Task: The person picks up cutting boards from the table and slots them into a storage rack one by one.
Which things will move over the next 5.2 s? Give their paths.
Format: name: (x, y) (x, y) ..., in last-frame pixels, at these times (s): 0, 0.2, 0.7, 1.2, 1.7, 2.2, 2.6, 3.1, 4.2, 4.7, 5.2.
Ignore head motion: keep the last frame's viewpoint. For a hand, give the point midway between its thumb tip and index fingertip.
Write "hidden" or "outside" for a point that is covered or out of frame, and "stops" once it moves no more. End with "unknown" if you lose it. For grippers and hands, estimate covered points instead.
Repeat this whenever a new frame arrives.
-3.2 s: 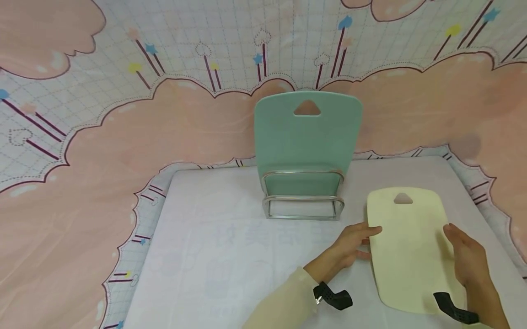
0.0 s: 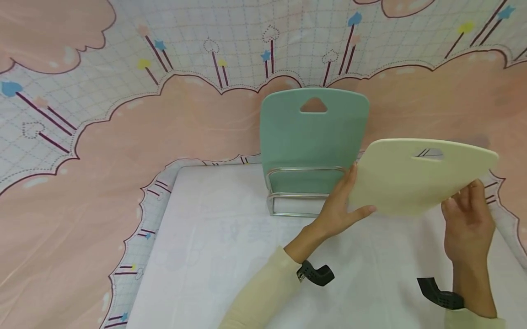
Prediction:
cream cutting board: (412, 178) (404, 176) (387, 176) (369, 175) (351, 173) (332, 175) (319, 177) (312, 183) (309, 178) stops
left hand: (359, 185) (350, 184) (337, 184) (322, 182) (306, 180) unknown
right hand: (447, 186) (437, 184) (419, 184) (399, 182) (381, 180) (365, 180) (352, 180) (343, 184) (338, 178) stops

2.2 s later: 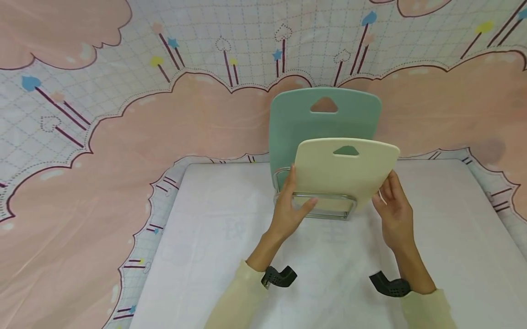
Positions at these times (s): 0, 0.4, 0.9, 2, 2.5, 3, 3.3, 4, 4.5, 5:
cream cutting board: (341, 176) (328, 177) (320, 183) (318, 179) (317, 177) stops
right hand: (375, 182) (362, 181) (352, 186) (347, 179) (345, 177) (345, 178) (344, 177) (347, 176) (347, 176) (347, 181)

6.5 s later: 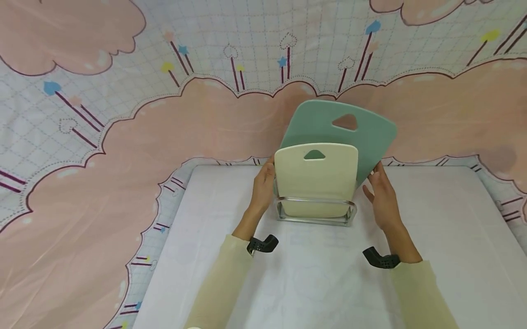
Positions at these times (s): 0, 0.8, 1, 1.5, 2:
green cutting board: (333, 137) (333, 138) (332, 136) (324, 136) (322, 135)
right hand: (370, 165) (371, 162) (371, 160) (365, 154) (364, 153)

